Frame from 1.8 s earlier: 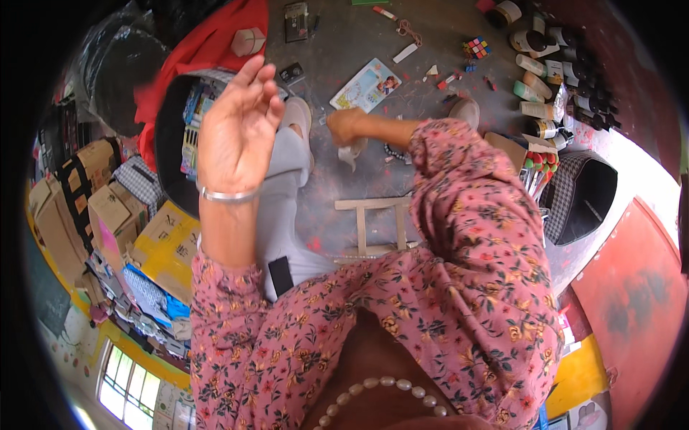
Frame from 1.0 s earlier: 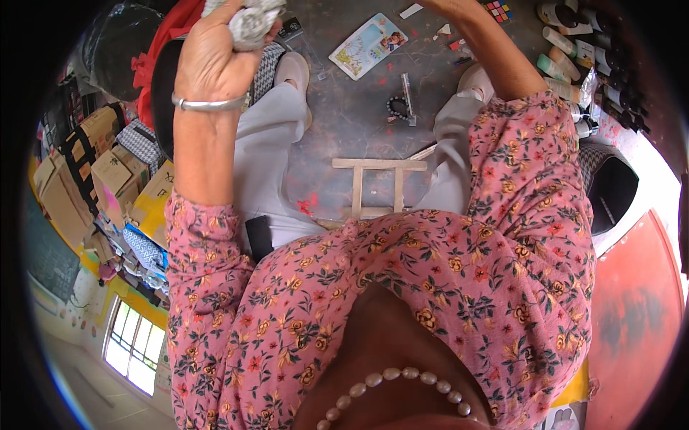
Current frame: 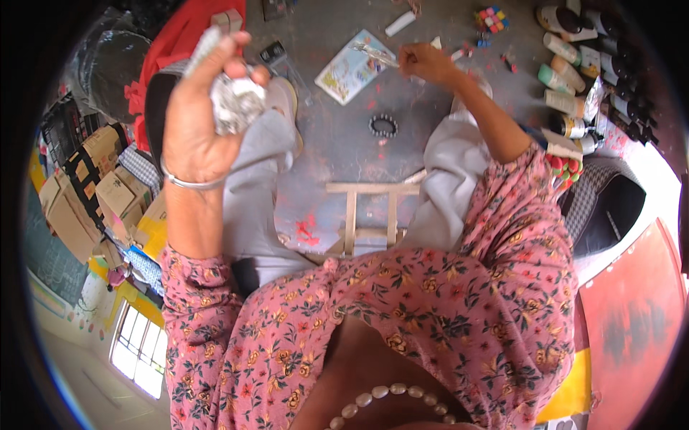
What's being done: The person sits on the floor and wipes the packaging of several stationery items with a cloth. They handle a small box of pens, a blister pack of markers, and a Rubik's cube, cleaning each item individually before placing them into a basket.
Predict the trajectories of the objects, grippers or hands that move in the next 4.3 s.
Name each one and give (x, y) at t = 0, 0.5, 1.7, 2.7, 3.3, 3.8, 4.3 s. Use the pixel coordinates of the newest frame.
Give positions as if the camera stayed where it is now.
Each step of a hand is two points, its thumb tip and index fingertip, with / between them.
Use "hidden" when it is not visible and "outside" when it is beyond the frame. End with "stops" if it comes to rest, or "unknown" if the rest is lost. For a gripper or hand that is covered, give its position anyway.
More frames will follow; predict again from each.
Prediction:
white wiping cloth: (235, 99) (289, 96) (361, 10) (338, 21) (361, 42) (375, 3) (268, 104)
pen in slim clear packaging: (379, 56) (291, 44) (255, 49) (302, 84) (285, 69) (311, 60) (256, 33)
left hand: (225, 42)/(245, 38) (295, 49)/(313, 41) (249, 29)/(266, 28) (315, 57)/(326, 65) (284, 61)/(309, 68) (311, 65)/(331, 46) (260, 63)/(277, 39)
right hand: (405, 75)/(399, 65) (309, 67)/(317, 65) (356, 44)/(352, 2) (331, 4)/outside (345, 11)/(302, 10) outside (244, 119)/(244, 97)

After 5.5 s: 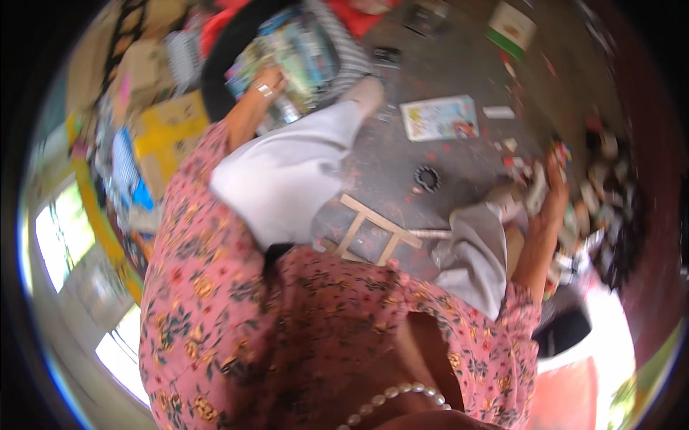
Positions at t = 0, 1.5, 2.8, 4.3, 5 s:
white wiping cloth: (536, 188) hidden (526, 139) hidden (554, 179)
Rubik's cube: (561, 152) (561, 152) (497, 103) (545, 149) (558, 139)
left hand: (284, 65)/(289, 63) (485, 175)/(482, 170) (519, 155)/(512, 109) (476, 173)/(478, 158) (481, 188)/(481, 173)
right hand: (552, 157)/(542, 157) (548, 155)/(556, 157) (520, 158)/(510, 132) (544, 154)/(559, 162) (568, 161)/(562, 155)

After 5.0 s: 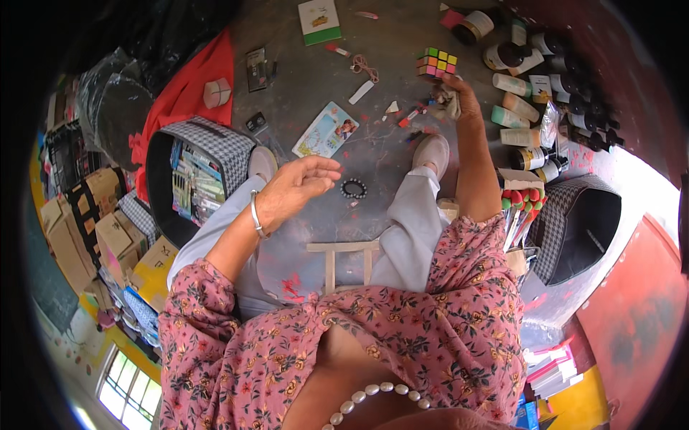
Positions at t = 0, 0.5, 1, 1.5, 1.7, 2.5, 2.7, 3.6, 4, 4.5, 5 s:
white wiping cloth: (448, 103) (367, 140) (356, 136) (358, 115) (352, 118) (359, 122) (354, 125) (374, 139) (370, 142) (365, 149) (368, 157)
Rubik's cube: (437, 63) (318, 127) (312, 110) (310, 115) (304, 129) (310, 123) (303, 128) (108, 204) (152, 165) (163, 152) (165, 149)
left hand: (331, 184)/(337, 167) (307, 139)/(304, 117) (310, 128)/(298, 103) (269, 118)/(295, 97) (283, 122)/(319, 110) (292, 121)/(314, 109) (288, 122)/(315, 113) (123, 177)/(132, 167) (162, 159)/(166, 160) (180, 152)/(178, 151) (185, 140)/(182, 143)
right hand: (445, 76)/(439, 76) (332, 143)/(318, 121) (323, 129)/(323, 106) (329, 140)/(326, 85) (326, 147)/(318, 95) (334, 141)/(327, 93) (331, 146)/(324, 98) (342, 118)/(348, 79) (344, 130)/(347, 115) (340, 130)/(344, 122) (345, 137)/(348, 130)

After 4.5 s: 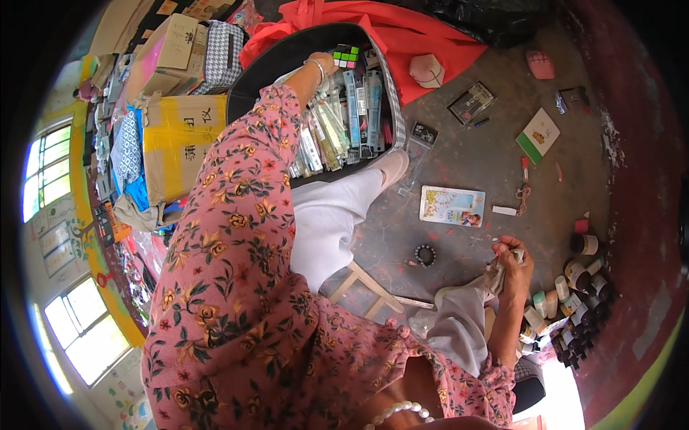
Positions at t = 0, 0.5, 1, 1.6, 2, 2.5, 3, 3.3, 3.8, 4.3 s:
Rubik's cube: (346, 57) (351, 58) (355, 57) (359, 71) stops
dark rectangular blister pack: (472, 102) (472, 102) (472, 102) (472, 102) (472, 102) (472, 102) (472, 102) (461, 98) (461, 187) (466, 198)
left hand: (336, 66)/(332, 61) (351, 64)/(341, 60) (347, 67)/(338, 43) (333, 77)/(341, 39) (344, 48)/(337, 15) (494, 224)/(497, 241) (459, 143)/(463, 134) (441, 121)/(449, 95) (444, 188)/(441, 172) (454, 205)/(450, 185)
right hand: (502, 247)/(503, 239) (497, 250)/(497, 244) (494, 250)/(495, 243) (491, 250)/(492, 243) (494, 253)/(493, 249) (504, 252)/(511, 241) (523, 251)/(518, 250) (515, 260)/(510, 259) (516, 253)/(512, 251) (518, 258)/(514, 256)

